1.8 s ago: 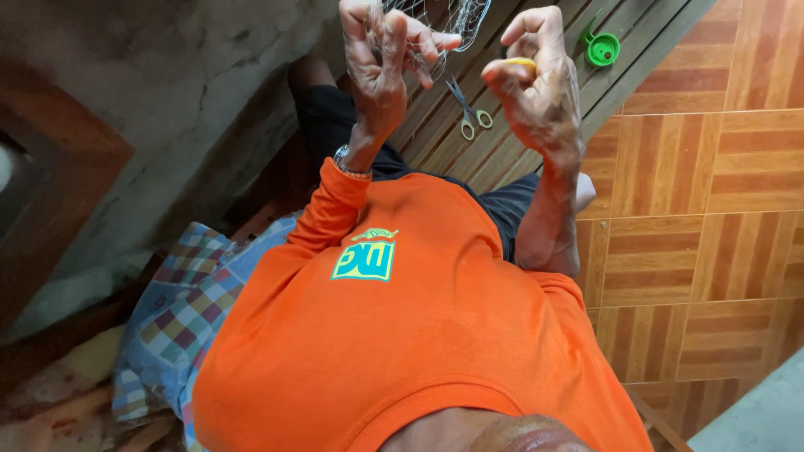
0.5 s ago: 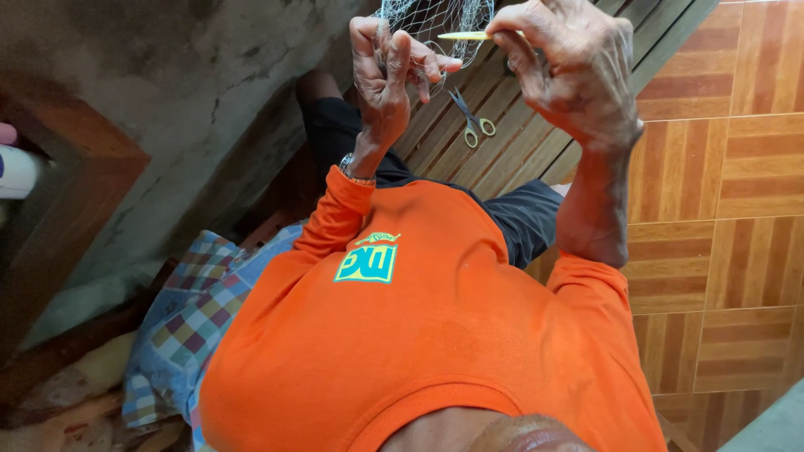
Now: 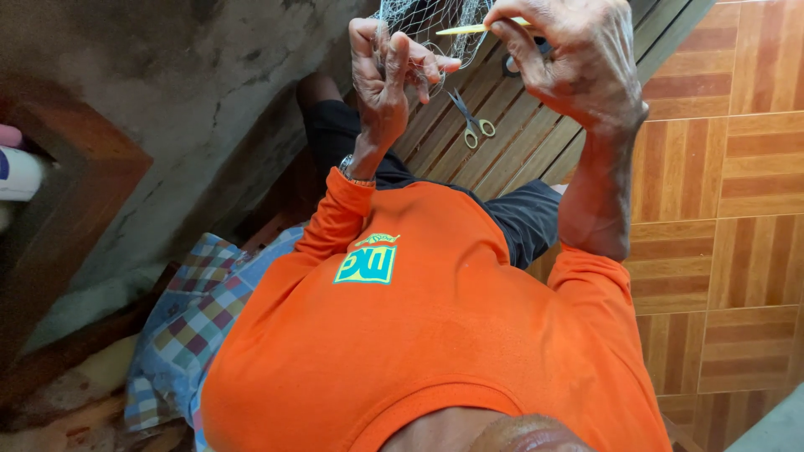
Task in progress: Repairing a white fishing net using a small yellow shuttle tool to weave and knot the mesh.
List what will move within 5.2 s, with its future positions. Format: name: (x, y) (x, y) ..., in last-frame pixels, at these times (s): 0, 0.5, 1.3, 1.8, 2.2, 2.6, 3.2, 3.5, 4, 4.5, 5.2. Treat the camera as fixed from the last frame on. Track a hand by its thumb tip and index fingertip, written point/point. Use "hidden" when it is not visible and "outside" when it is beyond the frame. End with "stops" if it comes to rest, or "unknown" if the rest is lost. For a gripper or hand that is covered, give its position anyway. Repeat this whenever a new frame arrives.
yellow netting shuttle: (484, 28) (509, 28) (488, 22) (492, 41) (489, 45) (488, 39) (486, 13) (473, 21) (468, 32) (483, 15) (482, 19)
white fishing net: (433, 19) (433, 20) (433, 18) (433, 19) (434, 20) (435, 19) (433, 20) (434, 16) (446, 15) (447, 20) (451, 21)
left hand: (398, 51)/(388, 53) (391, 49)/(381, 52) (391, 48)/(384, 51) (386, 45)/(380, 48) (386, 46)/(380, 49) (387, 47)/(381, 50) (395, 48)/(386, 52) (399, 46)/(390, 50) (412, 26)/(407, 24) (404, 30)/(402, 23) (411, 24)/outside
right hand: (496, 27)/(492, 19) (522, 27)/(516, 18) (496, 21)/(496, 15) (502, 40)/(502, 32) (498, 44)/(499, 40) (499, 39)/(498, 29) (502, 21)/(501, 7) (494, 26)/(488, 14) (484, 37)/(475, 26) (501, 19)/(499, 7) (497, 13)/(495, 7)

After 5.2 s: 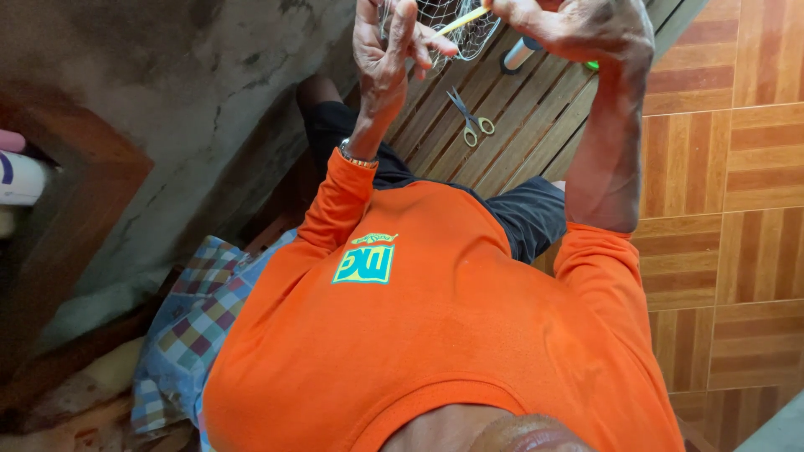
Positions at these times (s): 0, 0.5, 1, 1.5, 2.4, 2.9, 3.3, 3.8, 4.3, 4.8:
yellow netting shuttle: (477, 14) (466, 18) hidden hidden (458, 61) (403, 53) (405, 35) (403, 50) (388, 54) (405, 58)
white fishing net: (446, 18) (490, 28) (465, 24) (442, 21) (476, 32) (499, 39) stops
left hand: (405, 22)/outside (441, 30)/outside (443, 8)/(437, 14) (416, 7)/(412, 26) (436, 97)/(444, 88) (419, 59)/(432, 42) (444, 36)/(429, 11) (442, 49)/(420, 76) (420, 48)/(404, 69) (443, 59)/(447, 63)

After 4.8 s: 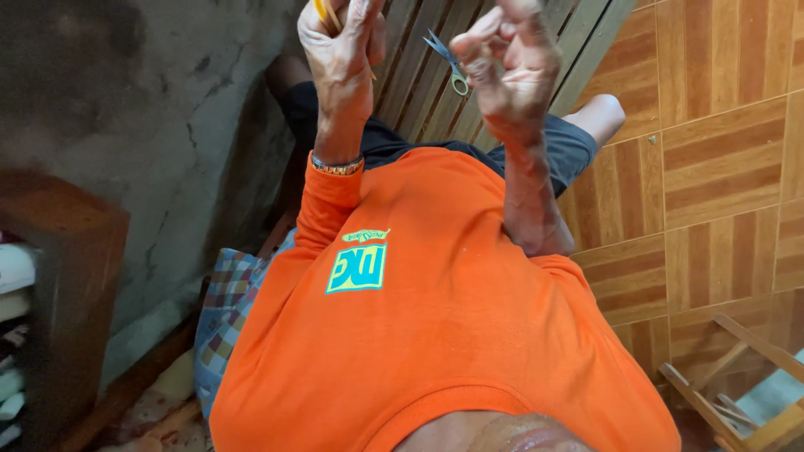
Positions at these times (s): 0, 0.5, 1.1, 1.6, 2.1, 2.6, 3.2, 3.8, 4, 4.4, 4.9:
yellow netting shuttle: (324, 13) (323, 8) (352, 16) (333, 11) (387, 82) (360, 68) (352, 49) (363, 24) (362, 19) (361, 21) (363, 12)
left hand: (370, 1)/(377, 4) outside/(369, 1) (390, 9)/outside outside (424, 61)/(432, 27) (396, 34)/(400, 29) (389, 26)/(396, 22) (407, 23)/(409, 23) (404, 26)/(411, 22) (397, 17)/(413, 28) (401, 26)/(410, 17)
right hand: (460, 48)/outside (432, 56)/(436, 49) (507, 48)/(507, 40) (483, 72)/(490, 60) (430, 60)/(433, 55) (420, 6)/outside outside/(412, 0) (428, 12)/outside (434, 10)/outside (427, 14)/outside (424, 14)/outside

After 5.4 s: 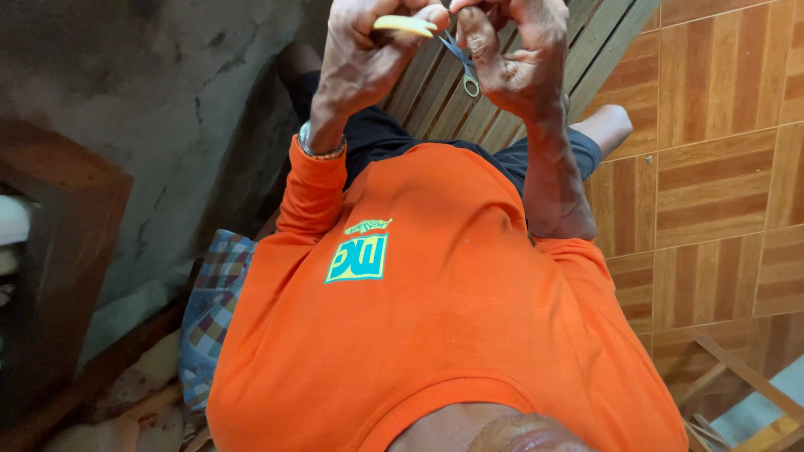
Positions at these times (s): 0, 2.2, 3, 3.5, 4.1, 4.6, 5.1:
yellow netting shuttle: (394, 23) (408, 12) (404, 50) (401, 54) (390, 66) (364, 34) (383, 32)
left hand: (430, 28)/(436, 18) (434, 22)/(443, 11) (437, 22)/(424, 36) (442, 23)/(436, 17) (428, 26)/(430, 19) (391, 18)/(402, 24) (422, 17)/(422, 28)
right hand: (462, 12)/(458, 6) (485, 16)/(515, 32) (465, 26)/(479, 29) (465, 12)/(488, 36) outside/(446, 26) (448, 4)/(434, 20) (448, 13)/(456, 19)

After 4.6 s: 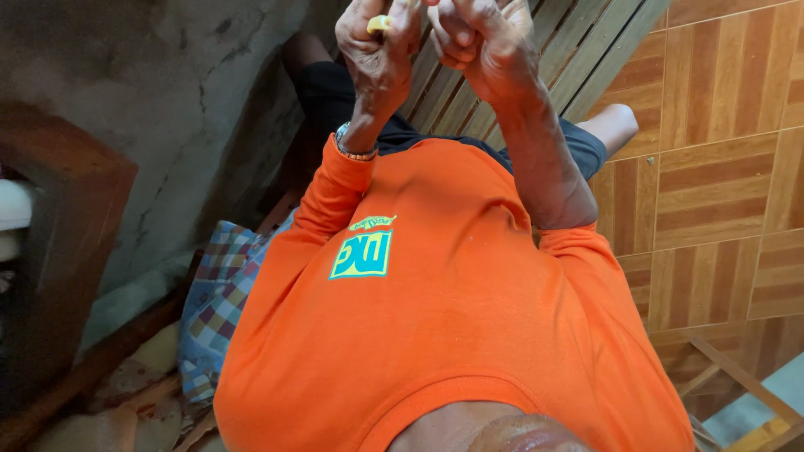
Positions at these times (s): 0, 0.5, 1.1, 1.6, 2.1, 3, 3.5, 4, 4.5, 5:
yellow netting shuttle: (377, 24) (396, 22) (397, 38) (406, 52) (406, 47) (409, 51) (399, 29) (405, 29) (412, 29) (419, 29)
left hand: (405, 8)/(415, 15) (436, 8)/(436, 20) (435, 11)/(437, 16) (446, 17)/(442, 13) (445, 18)/(445, 19) (444, 14)/(433, 24) (438, 21)/(401, 32) (443, 7)/(453, 19) (454, 13)/(463, 13) (455, 26)/(435, 42)
right hand: outside/(448, 12) (463, 4)/(471, 12) (464, 14)/(475, 24) (472, 19)/(478, 10) (463, 14)/(478, 32) (493, 8)/(517, 39) (484, 13)/(504, 36) (486, 7)/(493, 28) (496, 22)/(505, 9) (487, 33)/(490, 34)

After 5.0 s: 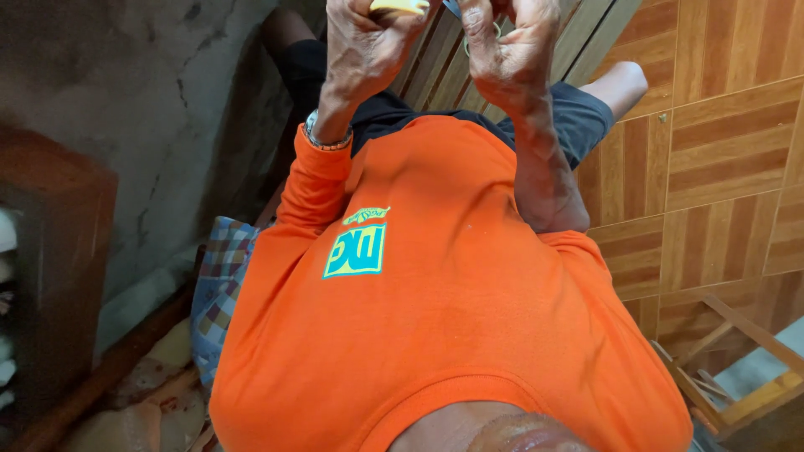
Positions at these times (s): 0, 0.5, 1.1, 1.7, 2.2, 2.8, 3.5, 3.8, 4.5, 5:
yellow netting shuttle: (392, 5) (397, 53) (389, 71) (383, 67) (408, 27) (468, 8) outside outside (538, 11) outside
left hand: outside/(411, 18) (432, 17)/outside (418, 50)/(434, 40) (413, 45)/(424, 31) (424, 41)/outside outside outside outside outside outside
right hand: (466, 4)/(470, 5) outside outside outside (409, 27)/(403, 23) outside outside/(463, 10) outside outside outside

